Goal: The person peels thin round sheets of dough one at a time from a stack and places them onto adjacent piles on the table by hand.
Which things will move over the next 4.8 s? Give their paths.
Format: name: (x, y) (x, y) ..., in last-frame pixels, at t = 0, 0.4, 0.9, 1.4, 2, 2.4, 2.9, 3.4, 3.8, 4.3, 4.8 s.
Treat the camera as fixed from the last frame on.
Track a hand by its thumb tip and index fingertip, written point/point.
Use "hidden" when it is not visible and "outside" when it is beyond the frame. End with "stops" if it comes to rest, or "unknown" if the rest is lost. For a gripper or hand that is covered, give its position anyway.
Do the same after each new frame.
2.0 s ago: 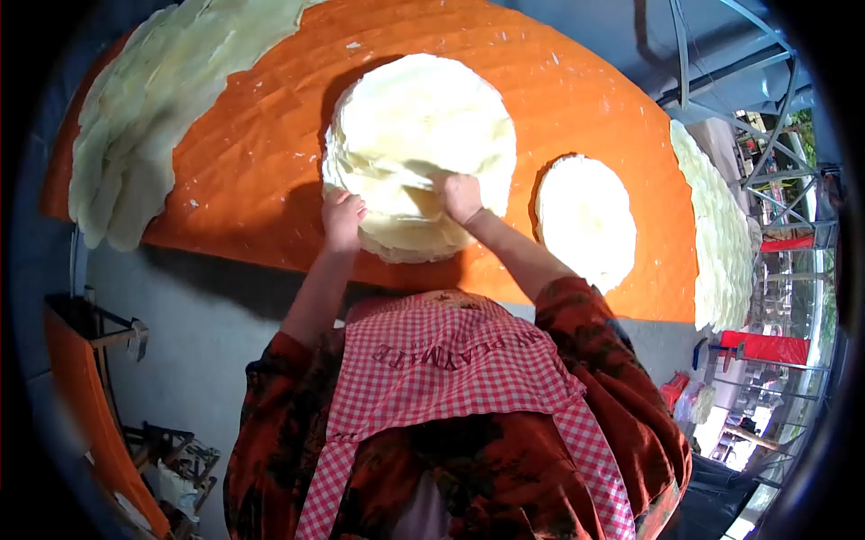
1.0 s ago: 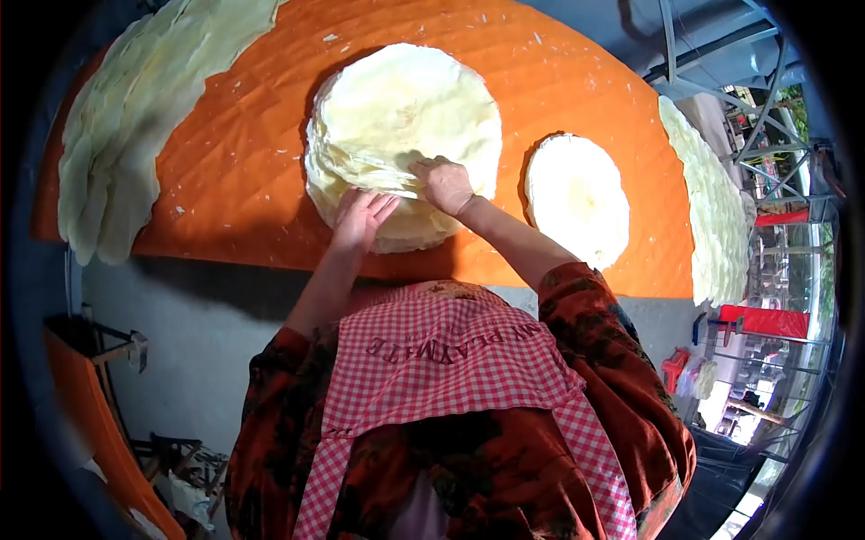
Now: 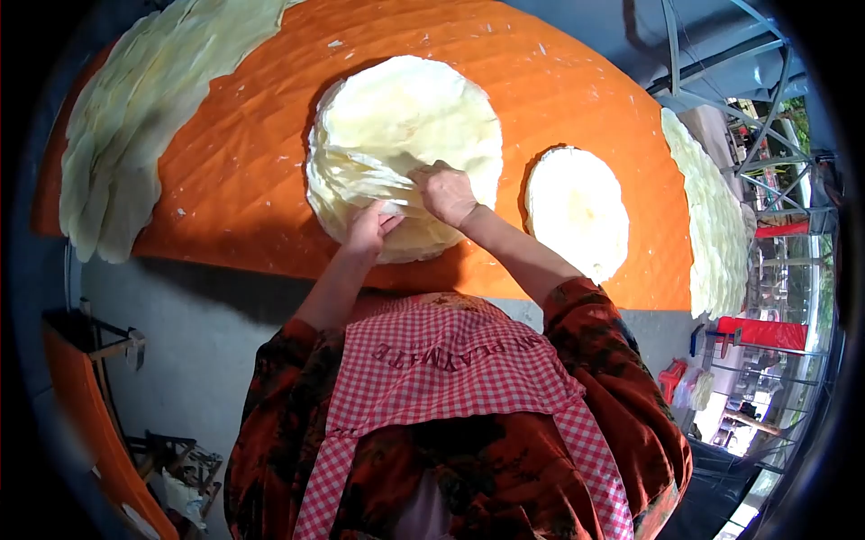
bunch of round dough sheets: (408, 135) (405, 132) outside (404, 119) (410, 132) (435, 89) (440, 197) (453, 198) (450, 199) (491, 206) (618, 209)
left hand: (380, 196)/(387, 193) (380, 200)/(383, 198) (381, 199)/(366, 194) (382, 201)/(380, 196) (378, 192)/(384, 186) (336, 158)/(264, 107) (371, 221)/(369, 213) (371, 216)/(362, 206) (379, 233)/(370, 215) (389, 189)/(393, 184) (574, 186)/(568, 172)
right hand: (424, 190)/(416, 176) (408, 198)/(411, 183) outside (421, 180)/(417, 178) (409, 196)/(404, 166) (507, 70)/(493, 62) (489, 144)/(490, 127) (528, 250)/(495, 245) (497, 228)/(503, 224) (532, 237)/(543, 217) (641, 259)/(648, 248)

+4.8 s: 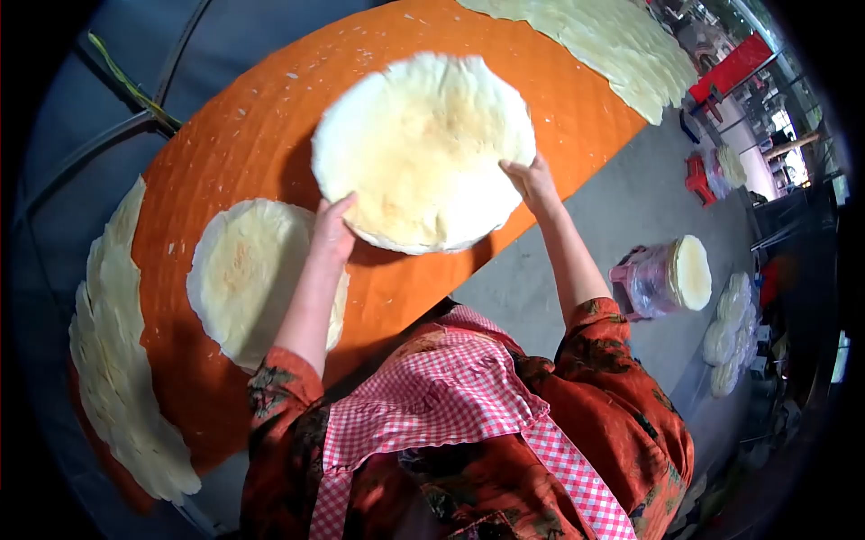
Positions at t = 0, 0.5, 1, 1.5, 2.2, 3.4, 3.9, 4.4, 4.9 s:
bunch of round dough sheets: (424, 153) (444, 164) (468, 140) (427, 167) (286, 308) stops
bunch of round dough sheets: (254, 278) (254, 278) (254, 278) (254, 278) (254, 278) (245, 278) (264, 295) stops
left hand: (354, 193)/(348, 180) (383, 206)/(377, 199) (388, 190)/(361, 163) (386, 218)/(363, 194) (251, 377)/(245, 372) (266, 381)/(261, 377) (263, 378)/(262, 372) (258, 375)/(263, 358) (269, 363)/(268, 352)
right hand: (503, 162)/(505, 142) (507, 180)/(510, 170) (497, 166)/(522, 140) (524, 171)/(510, 155) (286, 345)/(263, 328) (268, 324)/(264, 325) (300, 353)/(288, 342) (307, 348)/(284, 333) (307, 342)/(289, 331)

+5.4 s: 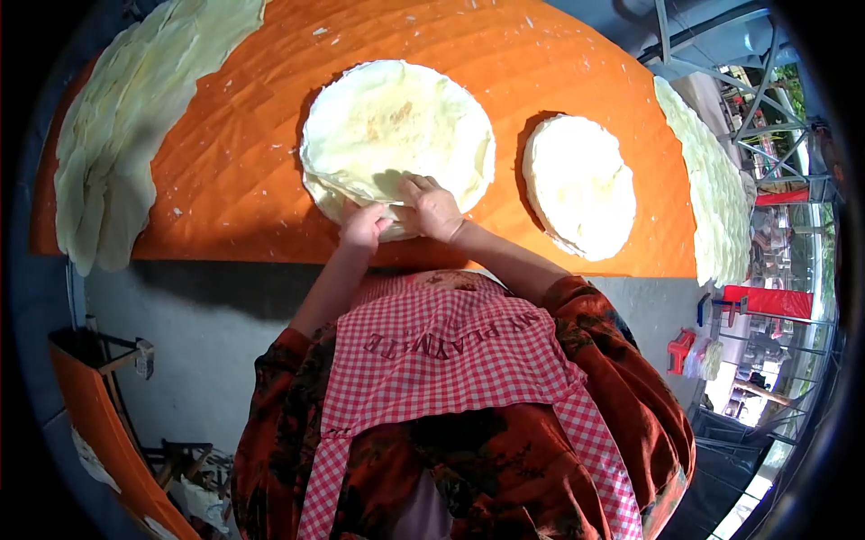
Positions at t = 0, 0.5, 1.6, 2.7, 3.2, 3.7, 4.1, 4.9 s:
bunch of round dough sheets: (399, 142) (406, 31) (408, 101) (407, 113) (404, 119) outside (403, 139) (412, 171)
left hand: (380, 201)/(378, 191) (377, 198)/(371, 191) (340, 204)/(334, 197) (369, 206)/(362, 198) (382, 208)/(378, 194) (389, 207)/(385, 195) (323, 181)/(355, 173) (334, 179)/(329, 160)
right hand: (405, 206)/(405, 187) (455, 56)/(448, 52) (440, 145)/(430, 143) (455, 98)/(454, 98) (420, 155)/(419, 153) outside (414, 212)/(422, 202) (511, 63)/(529, 36)

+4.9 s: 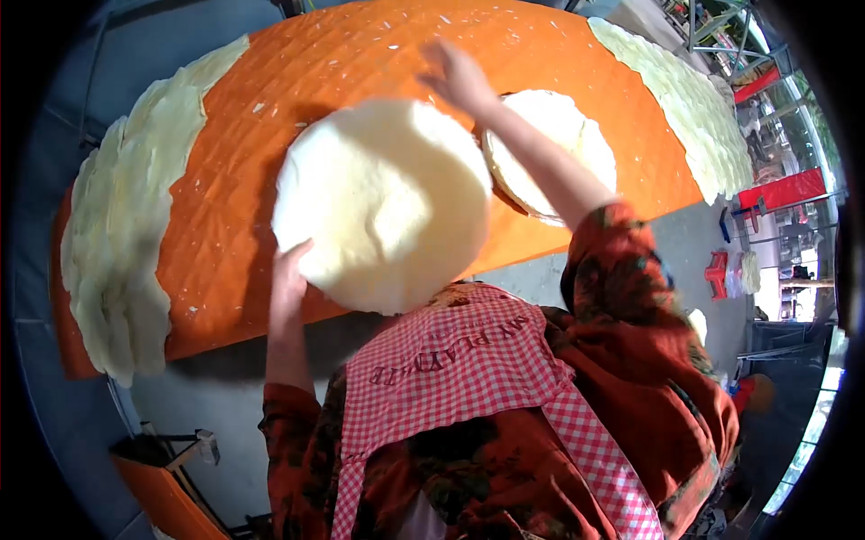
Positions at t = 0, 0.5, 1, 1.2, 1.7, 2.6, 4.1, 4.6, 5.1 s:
bunch of round dough sheets: (384, 205) (376, 220) (382, 214) (383, 210) (537, 120) (551, 158) stops
left hand: (310, 241)/(303, 225) (308, 247)/(315, 240) (318, 249)/(325, 239) (314, 243)/(319, 233) (458, 96)/(452, 84) (507, 128)/(502, 121) (523, 263)/(530, 261) (462, 239)/(462, 247) (337, 256)/(328, 252)
right hand: (418, 77)/(425, 43) (461, 210)/(475, 210) (451, 207)/(444, 199) (450, 209)/(454, 199) (616, 159)/(622, 148) (602, 193)/(606, 189) (583, 171)/(593, 159) (524, 197)/(534, 169) (394, 253)/(376, 222)

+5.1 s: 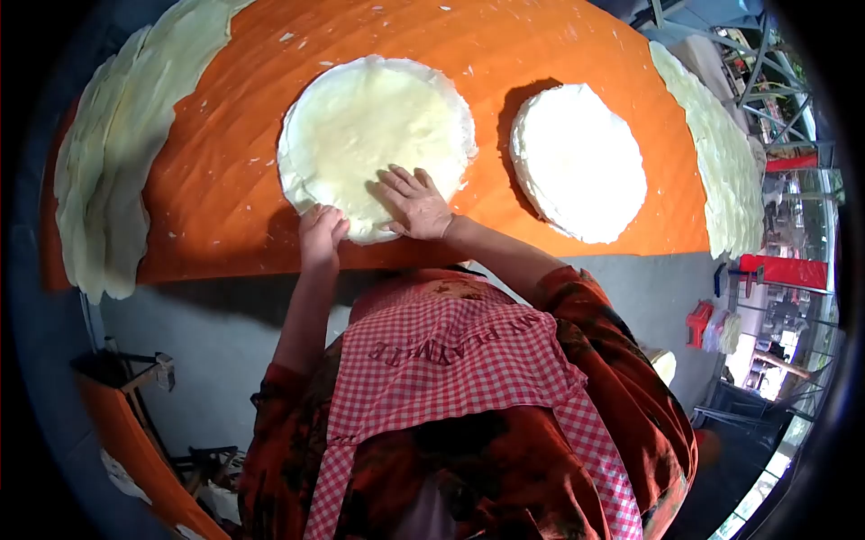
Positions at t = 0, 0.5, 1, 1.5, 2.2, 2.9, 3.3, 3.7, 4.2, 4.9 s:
bunch of round dough sheets: (377, 146) (374, 126) (372, 151) (373, 146) (369, 120) (378, 162) (376, 163) (428, 91) (399, 123) (375, 164)
left hand: (330, 210)/(322, 204) (324, 215)/(319, 210) (330, 241)/(332, 237) (304, 212)/(318, 203) (309, 197)/(316, 190) (340, 235)/(342, 227) (331, 223)/(342, 216) (334, 224)/(334, 219) (289, 217)/(313, 209) (284, 203)/(304, 198)
right hand: (390, 221)/(380, 184) (401, 134)/(398, 128) (388, 223)/(375, 201) (384, 195)/(385, 184) (402, 116)/(401, 115) (359, 219)/(362, 211) (326, 230)/(340, 208) (464, 48)/(471, 42) (365, 180)/(357, 169) (335, 223)/(339, 215)

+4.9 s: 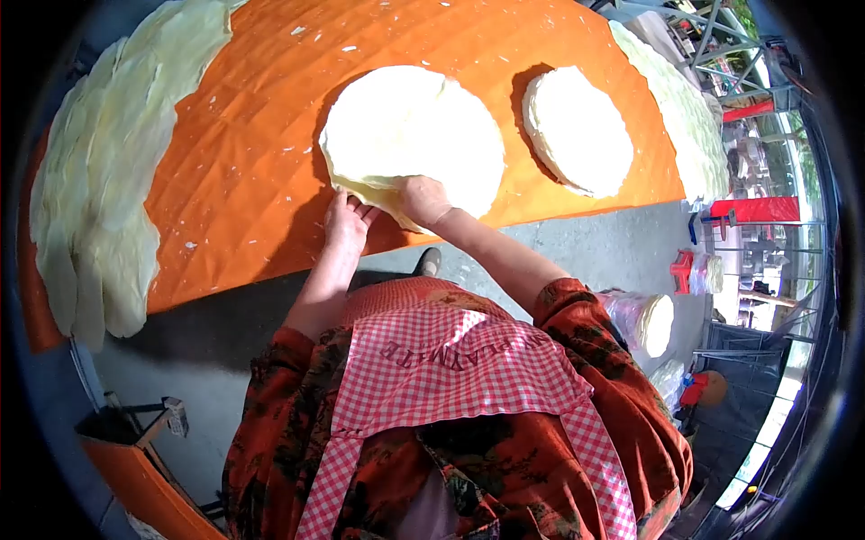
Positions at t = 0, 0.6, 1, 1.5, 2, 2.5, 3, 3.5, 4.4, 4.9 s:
bunch of round dough sheets: (412, 146) (410, 145) (409, 143) (415, 143) (439, 118) (549, 11) (412, 152) (417, 151) (363, 144) (367, 142)
left hand: (337, 186)/(353, 181) (344, 187)/(356, 181) (351, 185)/(356, 180) (344, 188)/(342, 189) (350, 187)/(331, 165) (333, 196)/(321, 184) (347, 205)/(345, 202) (368, 188)/(365, 181) (315, 182)/(300, 180) (316, 186)/(302, 185)
right hand: (400, 199)/(400, 192) (397, 194)/(392, 188) (369, 197)/(384, 185) (392, 162)/(393, 157) (488, 80)/(470, 66) outside (364, 192)/(363, 174) (366, 109)/(364, 97) (433, 115)/(446, 123) (427, 118)/(435, 116)

